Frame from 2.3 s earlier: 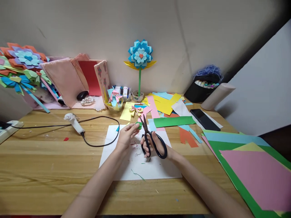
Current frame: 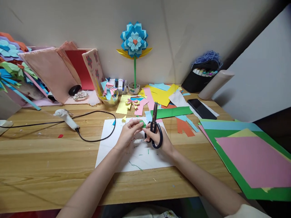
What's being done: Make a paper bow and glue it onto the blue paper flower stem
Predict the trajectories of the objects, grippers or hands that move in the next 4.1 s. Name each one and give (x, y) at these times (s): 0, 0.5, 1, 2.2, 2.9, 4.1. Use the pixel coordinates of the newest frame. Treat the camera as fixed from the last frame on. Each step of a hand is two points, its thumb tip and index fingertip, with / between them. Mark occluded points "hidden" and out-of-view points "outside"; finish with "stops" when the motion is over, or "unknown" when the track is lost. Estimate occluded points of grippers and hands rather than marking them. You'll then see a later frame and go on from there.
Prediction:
black scissors: (154, 127) (157, 125) (148, 137) (146, 139) (162, 123) (161, 122)
small green paper heart: (143, 125) (144, 124) (137, 118) (137, 119) (148, 125) (119, 123)
left hand: (143, 123)/(143, 122) (145, 124)/(142, 124) (136, 119)/(134, 119) (137, 119)/(135, 119) (148, 127)/(147, 124) (117, 124)/(118, 124)
right hand: (144, 129)/(145, 129) (151, 123)/(147, 129) (150, 133)/(144, 146) (142, 138)/(144, 145) (155, 121)/(151, 127) (163, 123)/(165, 123)

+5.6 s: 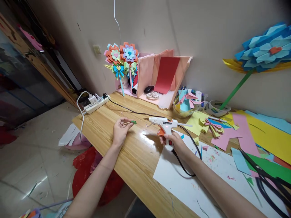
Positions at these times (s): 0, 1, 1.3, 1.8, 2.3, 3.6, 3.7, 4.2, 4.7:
small green paper heart: (134, 122) (137, 124) (137, 125) (138, 125) (137, 125) (137, 127) (137, 127) (133, 126) (163, 135)
white hot glue gun: (165, 127) (163, 129) (163, 129) (163, 129) (163, 129) (163, 129) (163, 129) (145, 107) (148, 109)
left hand: (133, 123)/(128, 121) (136, 125)/(131, 123) (137, 126)/(131, 123) (137, 126)/(131, 125) (137, 126)/(131, 124) (138, 128)/(133, 123) (138, 128)/(133, 123) (133, 126)/(126, 123) (164, 135)/(153, 127)
right hand: (164, 133)/(163, 141) (161, 137)/(159, 141) (162, 138)/(161, 143) (162, 138)/(162, 143) (162, 139)/(162, 143) (161, 138)/(162, 144) (161, 138)/(163, 144) (144, 111)/(145, 110) (172, 131)/(168, 132)

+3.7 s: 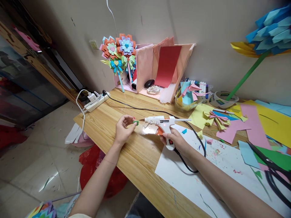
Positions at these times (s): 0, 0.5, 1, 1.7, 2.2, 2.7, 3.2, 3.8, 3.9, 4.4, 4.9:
small green paper heart: (136, 123) (132, 122) (163, 131) (224, 150) (222, 150) (222, 152) (222, 152) (219, 151) (216, 150) (212, 148) (212, 147)
white hot glue gun: (163, 124) (145, 103) (147, 104) stops
left hand: (137, 124)/(132, 119) (132, 122)/(126, 119) (164, 130)/(153, 123) (228, 148)/(207, 133) (222, 148)/(209, 134) (220, 149)/(211, 137) (221, 150)/(212, 138) (222, 151)/(212, 138) (219, 149)/(210, 137) (216, 147)/(206, 135) (215, 146)/(205, 135)
right hand: (162, 133)/(164, 140) (144, 106)/(144, 106) (173, 126)/(169, 127) (235, 149)/(226, 147) (236, 149)/(229, 148) (240, 150)/(232, 148) (238, 153)/(230, 151) (248, 149)/(240, 150) (266, 143)/(255, 143) outside/(274, 131) (289, 142)/(285, 131)

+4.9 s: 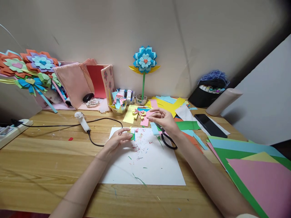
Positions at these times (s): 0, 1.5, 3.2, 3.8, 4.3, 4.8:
small green paper heart: (132, 137) (130, 133) (163, 108) (157, 112) (159, 109) (160, 107)
pink and yellow paper bow: (139, 114) (139, 114) (144, 115) (151, 113) (155, 112) (157, 110)
left hand: (132, 136)/(129, 130) (133, 131)/(128, 129) (143, 106)/(142, 108) (156, 108)/(154, 111) (163, 110)/(158, 108) (163, 108)/(158, 107)
right hand: (149, 119)/(150, 114) (156, 110)/(154, 115) (167, 105)/(165, 106) (162, 110)/(160, 110) (164, 108)/(163, 108) (169, 105)/(165, 105)

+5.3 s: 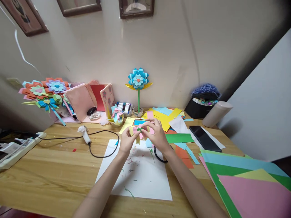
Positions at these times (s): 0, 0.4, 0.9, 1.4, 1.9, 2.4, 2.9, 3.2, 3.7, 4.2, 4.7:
small green paper heart: (139, 129) (125, 143) (123, 147) (123, 147) (123, 147) (123, 147) (123, 147) (123, 147) (123, 147) (122, 144) (115, 134)
white hot glue gun: (85, 134) (85, 134) (81, 137) (73, 148) (71, 154) (71, 153) (73, 140) (74, 137) (78, 135) stops
pink and yellow paper bow: (138, 132) (109, 145) (61, 159) (55, 161) (56, 160) (55, 160) (49, 169) (45, 175) (90, 144) (108, 134) (112, 136)
left hand: (141, 131)/(138, 128) (107, 144)/(109, 142) (52, 159)/(60, 158) (46, 163)/(56, 162) stops
right hand: (143, 130)/(142, 126) (125, 144)/(127, 143) (83, 144)/(87, 140) (71, 155)/(74, 155) (70, 160)/(72, 159) (71, 160)/(76, 162) (69, 148)/(72, 147) (75, 140)/(76, 139) (120, 133)/(121, 134) (123, 145)/(124, 143) (117, 134)/(119, 135)

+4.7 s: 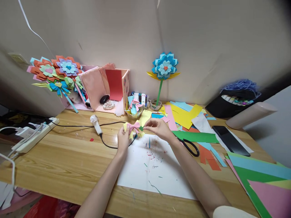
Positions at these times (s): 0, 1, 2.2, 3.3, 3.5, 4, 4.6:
small green paper heart: (141, 128) (137, 129) (138, 129) (139, 132) (142, 128) (157, 116) (172, 109)
pink and yellow paper bow: (134, 128) (136, 131) (138, 131) (139, 133) (142, 128) (156, 118) (168, 112)
left hand: (130, 126)/(131, 126) (138, 131)/(136, 128) (139, 132)/(138, 131) (139, 135)/(139, 133) (140, 134)/(138, 125) (141, 133)/(144, 137) (158, 126)/(157, 121)
right hand: (144, 129)/(145, 129) (140, 128)/(141, 128) (141, 130)/(142, 130) (143, 134)/(141, 131) (144, 129)/(145, 128) (158, 117)/(160, 120) (174, 111)/(176, 115)

